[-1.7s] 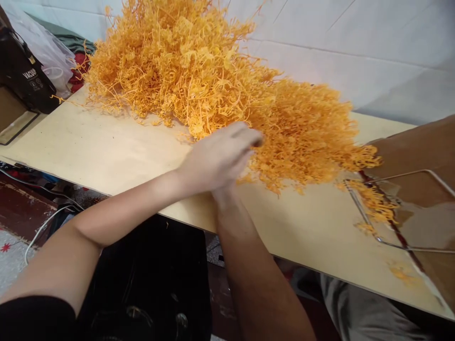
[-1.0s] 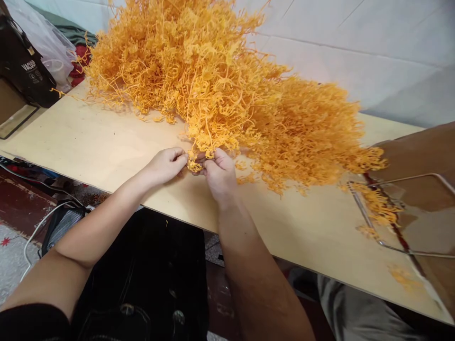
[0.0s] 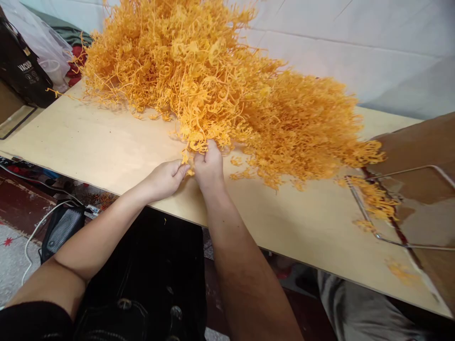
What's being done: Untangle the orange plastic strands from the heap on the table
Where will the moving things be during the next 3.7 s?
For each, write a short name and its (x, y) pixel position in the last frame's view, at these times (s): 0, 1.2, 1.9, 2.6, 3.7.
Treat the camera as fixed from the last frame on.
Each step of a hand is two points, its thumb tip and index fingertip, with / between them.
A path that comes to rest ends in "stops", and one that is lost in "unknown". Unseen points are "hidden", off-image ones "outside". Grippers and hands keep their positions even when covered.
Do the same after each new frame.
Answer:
bunch of orange plastic strands: (210, 95) (209, 101) (209, 103) (218, 96) (219, 86)
left hand: (193, 170)/(185, 182) (201, 195)/(187, 209) (196, 155)/(191, 162) (217, 221)/(202, 231) (230, 131)/(226, 128)
right hand: (198, 152)/(199, 147) (188, 149)/(190, 151) (186, 146)/(190, 152) (198, 143)/(209, 150) (200, 144)/(202, 151)

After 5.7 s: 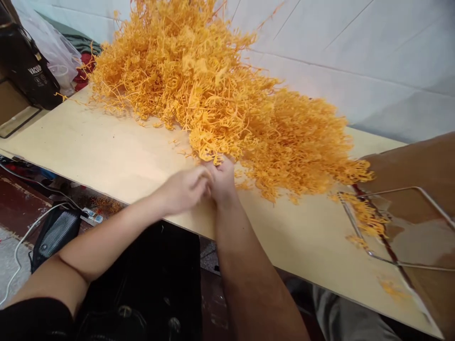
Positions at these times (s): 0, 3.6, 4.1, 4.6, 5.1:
bunch of orange plastic strands: (217, 112) (218, 96) (219, 108) (216, 106) (217, 102)
left hand: (205, 184)/(205, 191) (245, 156)/(262, 168) (204, 134)/(205, 142) (197, 128)/(194, 134) (203, 141)/(194, 148)

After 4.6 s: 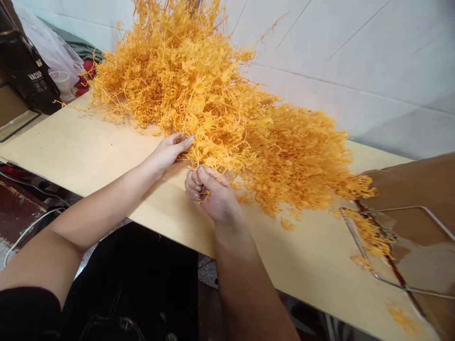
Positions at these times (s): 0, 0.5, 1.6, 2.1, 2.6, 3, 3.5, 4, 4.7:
left hand: (195, 138)/(192, 144) (201, 152)/(192, 158) (193, 155)/(187, 165) (194, 153)/(187, 165) (195, 153)/(187, 163) (192, 159)/(182, 169) (194, 160)/(182, 170) (194, 168)/(175, 175) (185, 169)/(180, 181)
right hand: (198, 168)/(204, 186) (223, 161)/(213, 174) (197, 159)/(194, 158) (193, 160)/(189, 162) (191, 160)/(188, 157) (190, 165)/(186, 158) unknown

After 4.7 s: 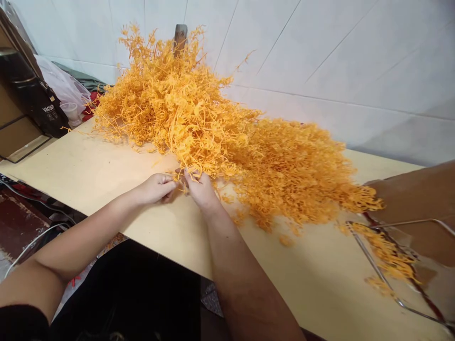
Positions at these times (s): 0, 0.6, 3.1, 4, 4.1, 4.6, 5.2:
bunch of orange plastic strands: (200, 131) (200, 130) (208, 125) (200, 129) (200, 128) (200, 127) (204, 128)
left hand: (176, 184)/(171, 196) (184, 185)/(179, 192) (202, 153)/(209, 146) (181, 139)/(179, 137) (172, 130)/(172, 132) (173, 120)/(172, 126) (191, 135)/(192, 135)
right hand: (184, 171)/(183, 181) (185, 167)/(191, 174) unknown

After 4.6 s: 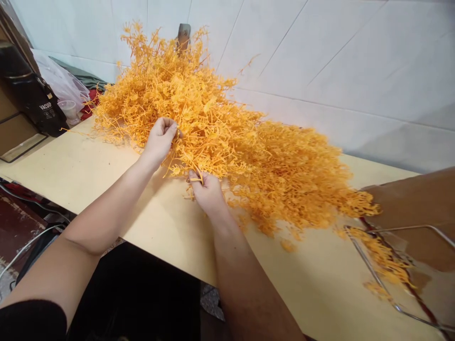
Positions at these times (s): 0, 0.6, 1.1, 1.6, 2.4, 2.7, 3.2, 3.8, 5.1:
bunch of orange plastic strands: (204, 131) (208, 131) (208, 131) (209, 134) (209, 134) (218, 134) (222, 126) (219, 135) (227, 134)
left hand: (177, 123)/(176, 128) (195, 138)/(196, 138) (191, 144)/(184, 147) (188, 171)/(183, 174) (191, 185)/(196, 188) (224, 185)/(228, 192) (193, 160)/(188, 166) (197, 175)/(197, 180) (191, 212)/(181, 223)
right hand: (188, 172)/(191, 185) (199, 163)/(192, 174) (190, 169)/(191, 176) (193, 163)/(201, 178) (197, 163)/(207, 176) (204, 161)/(210, 175) (210, 159)/(211, 163) (200, 162)/(199, 165) (208, 161)/(212, 163)

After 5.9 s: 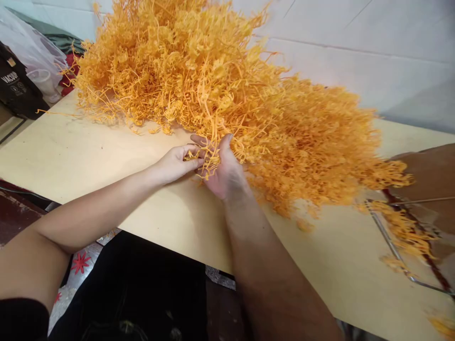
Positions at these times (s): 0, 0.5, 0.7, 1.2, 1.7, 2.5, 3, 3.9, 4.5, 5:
left hand: (211, 163)/(206, 157) (188, 145)/(182, 149) (197, 152)/(191, 155) (210, 169)/(200, 164) (198, 168)/(200, 173) (205, 183)/(188, 189) (210, 191)/(193, 200) (202, 155)/(189, 149) (188, 143)/(182, 143) (185, 147)/(176, 144)
right hand: (227, 124)/(194, 143) (208, 142)/(208, 151) (203, 146)/(205, 152) (200, 155)/(209, 152) (204, 146)/(204, 153) (197, 155)/(203, 162) (192, 158)/(202, 165) (183, 163)/(189, 164) (182, 161)/(182, 159) (187, 157)/(184, 158)

